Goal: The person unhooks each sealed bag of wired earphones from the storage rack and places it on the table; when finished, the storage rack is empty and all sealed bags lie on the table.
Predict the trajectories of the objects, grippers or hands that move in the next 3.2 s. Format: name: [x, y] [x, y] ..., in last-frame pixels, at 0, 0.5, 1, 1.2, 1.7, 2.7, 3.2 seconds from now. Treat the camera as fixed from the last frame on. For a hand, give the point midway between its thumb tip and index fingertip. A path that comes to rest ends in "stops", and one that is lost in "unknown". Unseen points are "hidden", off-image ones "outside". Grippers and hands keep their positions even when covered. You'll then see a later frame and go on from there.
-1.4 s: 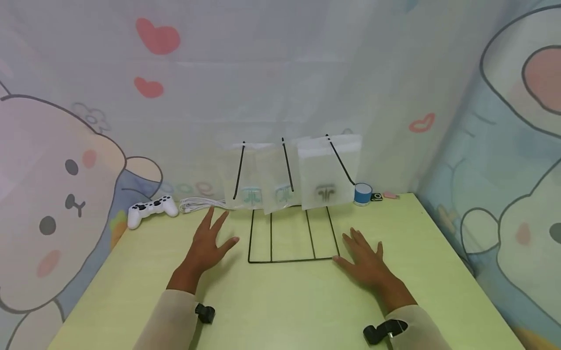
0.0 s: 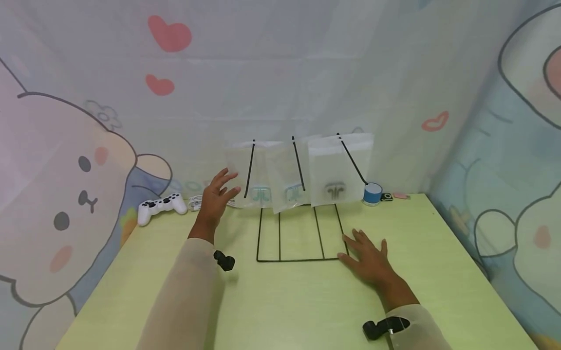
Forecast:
sealed bag with teal earphones: [249, 175] [249, 175] [250, 175] [252, 175] [249, 177] [236, 185] [231, 189]

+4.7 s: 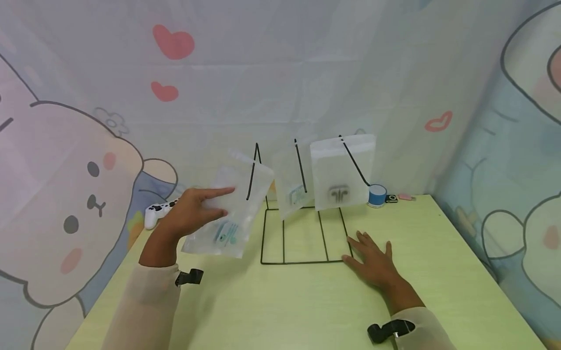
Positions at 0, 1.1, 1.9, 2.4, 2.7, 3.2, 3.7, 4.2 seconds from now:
sealed bag with teal earphones: [230, 206] [235, 219] [245, 225] [246, 228] [245, 231] [245, 233] stops
left hand: [232, 200] [229, 215] [235, 222] [237, 226] [236, 229] [235, 232] [234, 233] [235, 236]

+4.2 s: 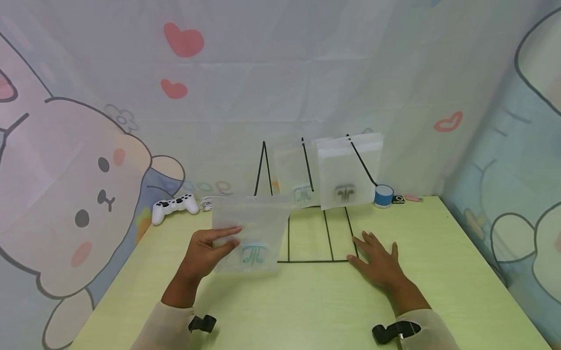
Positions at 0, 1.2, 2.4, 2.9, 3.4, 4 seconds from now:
left hand: [241, 234] [240, 223] [234, 220] [236, 225] stops

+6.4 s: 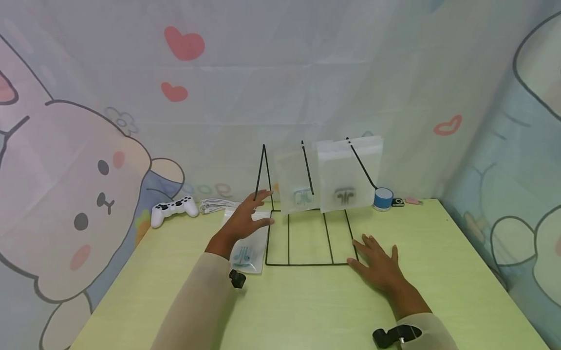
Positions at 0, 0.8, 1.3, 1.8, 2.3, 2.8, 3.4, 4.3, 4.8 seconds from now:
sealed bag with light blue earphones: [298, 178] [298, 178] [296, 178] [299, 181] [295, 181] [293, 185] [288, 192] [285, 198] [284, 202]
left hand: [272, 205] [285, 191] [290, 188] [298, 188] [296, 189] [291, 190] [288, 195] [285, 200] [284, 204]

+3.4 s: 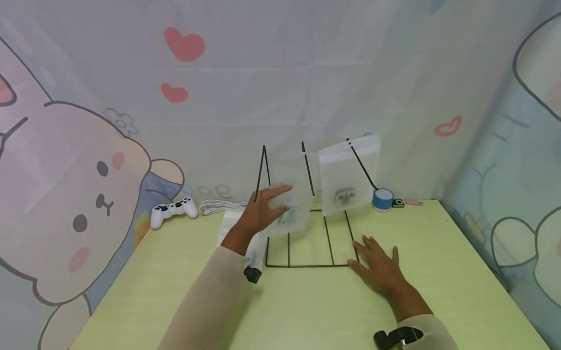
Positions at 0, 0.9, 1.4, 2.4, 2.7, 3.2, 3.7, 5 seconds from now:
sealed bag with light blue earphones: [288, 193] [285, 199] [284, 203] [286, 209] [287, 212] [289, 217] [293, 224] [300, 230]
left hand: [289, 196] [285, 201] [285, 205] [281, 214] [282, 219] [282, 226] [284, 233] [288, 234]

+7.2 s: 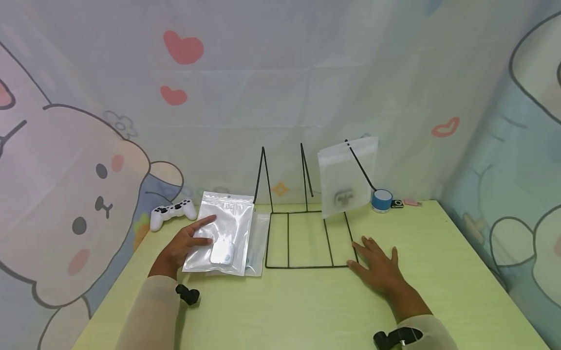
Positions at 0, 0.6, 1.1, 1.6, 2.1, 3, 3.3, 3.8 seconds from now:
sealed bag with light blue earphones: [221, 233] [206, 240] [196, 247] stops
left hand: [218, 226] [203, 232] [195, 237] [194, 237] [193, 235] [239, 226] [258, 229] [281, 240]

